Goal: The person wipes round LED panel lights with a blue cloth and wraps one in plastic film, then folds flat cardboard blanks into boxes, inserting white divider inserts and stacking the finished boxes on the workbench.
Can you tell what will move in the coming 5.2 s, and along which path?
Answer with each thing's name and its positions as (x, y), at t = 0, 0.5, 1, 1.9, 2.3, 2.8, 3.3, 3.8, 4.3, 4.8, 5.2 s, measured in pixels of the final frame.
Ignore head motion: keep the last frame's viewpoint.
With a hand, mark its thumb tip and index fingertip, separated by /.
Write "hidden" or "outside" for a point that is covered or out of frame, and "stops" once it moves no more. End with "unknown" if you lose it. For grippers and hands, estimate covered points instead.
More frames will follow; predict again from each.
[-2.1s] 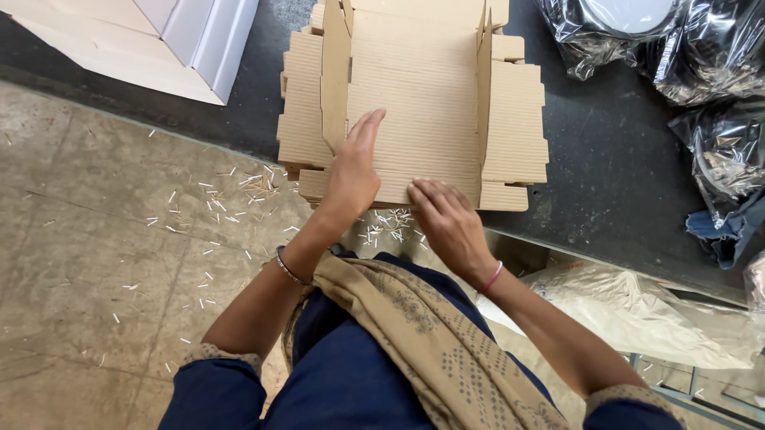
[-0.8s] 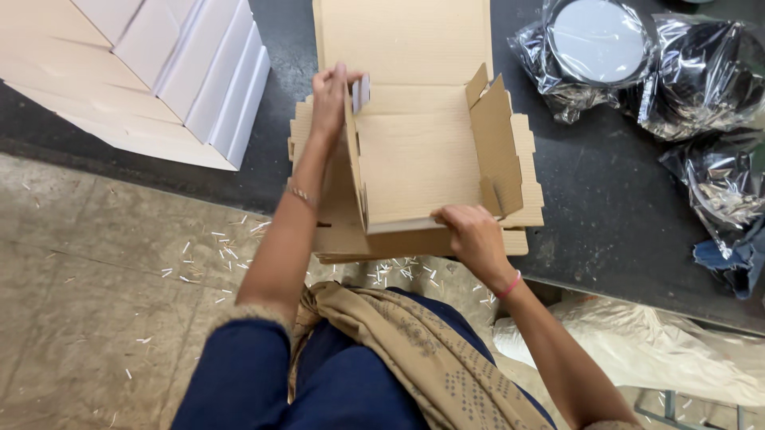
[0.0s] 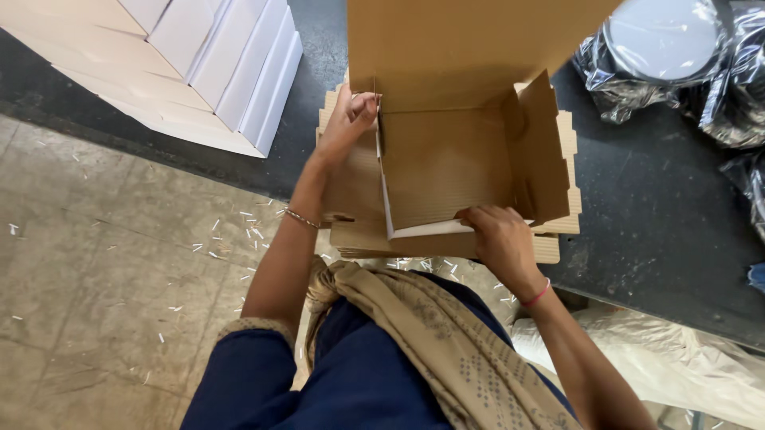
white and brown cardboard box: (452, 161) (456, 162) (462, 160) (483, 135) (481, 134) (478, 140) (483, 137) (456, 153) (456, 135) (452, 127) (451, 119)
left hand: (377, 103)/(372, 88) (381, 118)/(374, 103) (412, 122)/(380, 97) (416, 199)/(437, 159) (424, 191)/(439, 171) (427, 190)/(422, 167) (414, 185)/(420, 173) (441, 157)/(443, 141) (435, 184)/(427, 188) (457, 204)/(440, 197) (445, 178)/(433, 141)
right hand: (474, 221)/(461, 217) (421, 236)/(401, 189) (410, 233)/(418, 205) (443, 216)/(448, 173) (450, 209)/(454, 181) (444, 200)/(454, 202) (432, 196)/(450, 199) (567, 206)/(549, 171) (533, 208)/(524, 182) (527, 194)/(502, 186) (509, 166)/(492, 129)

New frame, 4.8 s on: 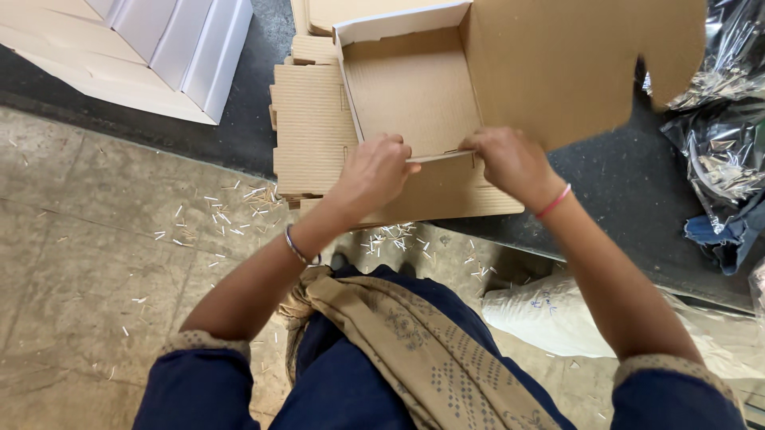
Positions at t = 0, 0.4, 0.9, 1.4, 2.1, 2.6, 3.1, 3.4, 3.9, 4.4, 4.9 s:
white and brown cardboard box: (410, 90) (411, 84) (409, 86) (410, 88) (375, 108) (392, 106) (390, 117) (390, 117) (387, 102) (382, 103) (388, 111)
plastic-wrapped round LED panel light: (613, 23) (613, 23) (613, 23) (613, 23) (613, 23) outside (496, 82) (394, 94) (389, 115) (389, 115) hidden
left hand: (419, 168)/(402, 163) (407, 145)/(394, 108) (429, 156)/(411, 148) (426, 150)/(407, 152) (430, 158)/(422, 121) (460, 173)/(444, 121) (308, 116)/(284, 87) (299, 92)/(277, 66) outside (320, 44)/outside (323, 181)/(333, 124)
right hand: (486, 156)/(462, 150) (469, 132)/(453, 96) (434, 159)/(441, 136) (425, 155)/(442, 134) (464, 89)/(470, 61) outside (564, 35)/(554, 35) (442, 40)/(436, 40) outside (497, 74)/(503, 35) (445, 203)/(453, 138)

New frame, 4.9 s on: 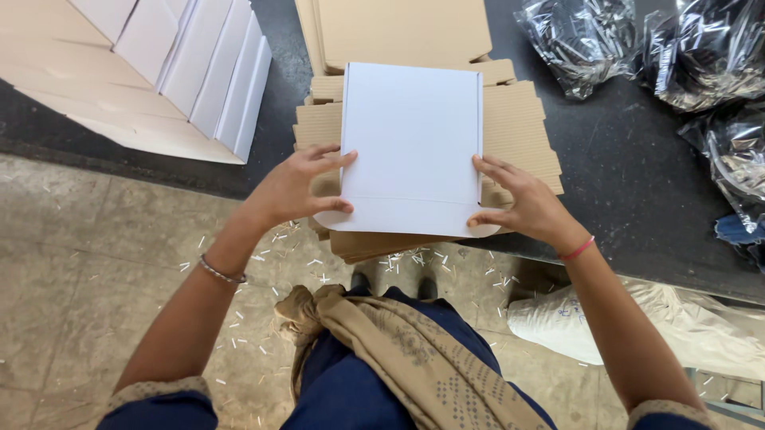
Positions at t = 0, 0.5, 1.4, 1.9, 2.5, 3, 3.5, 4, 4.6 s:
white and brown cardboard box: (412, 141) (417, 139) (437, 67) (438, 64) (434, 58) (436, 59) (440, 53) (439, 66) (461, 79)
left hand: (350, 211)/(355, 155) (359, 188)/(353, 135) outside outside outside outside (341, 33)/(352, 28) (317, 80)/(308, 81) (327, 105)/(323, 101)
right hand: (471, 223)/(474, 159) (488, 189)/(496, 137) outside outside outside (539, 29)/(543, 6) (518, 68)/(536, 35) (529, 57)/(539, 31) (524, 56)/(536, 25)

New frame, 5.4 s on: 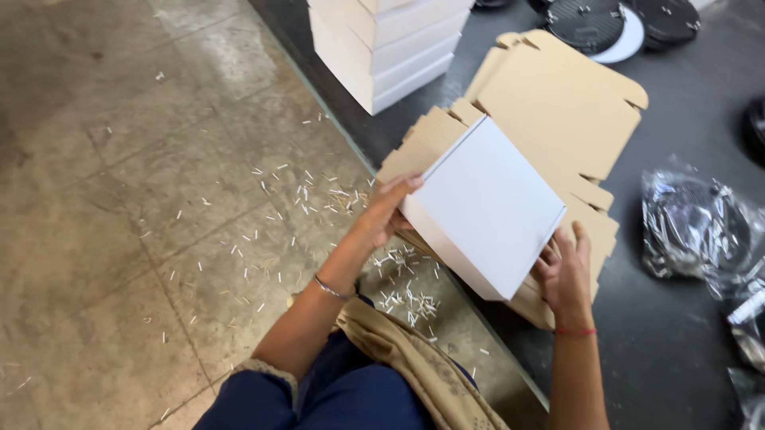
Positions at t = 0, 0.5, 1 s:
white and brown cardboard box: (484, 207) (481, 9) outside
left hand: (416, 179)/(422, 175) outside outside
right hand: (564, 234)/(565, 224) (589, 42)/(615, 7) outside

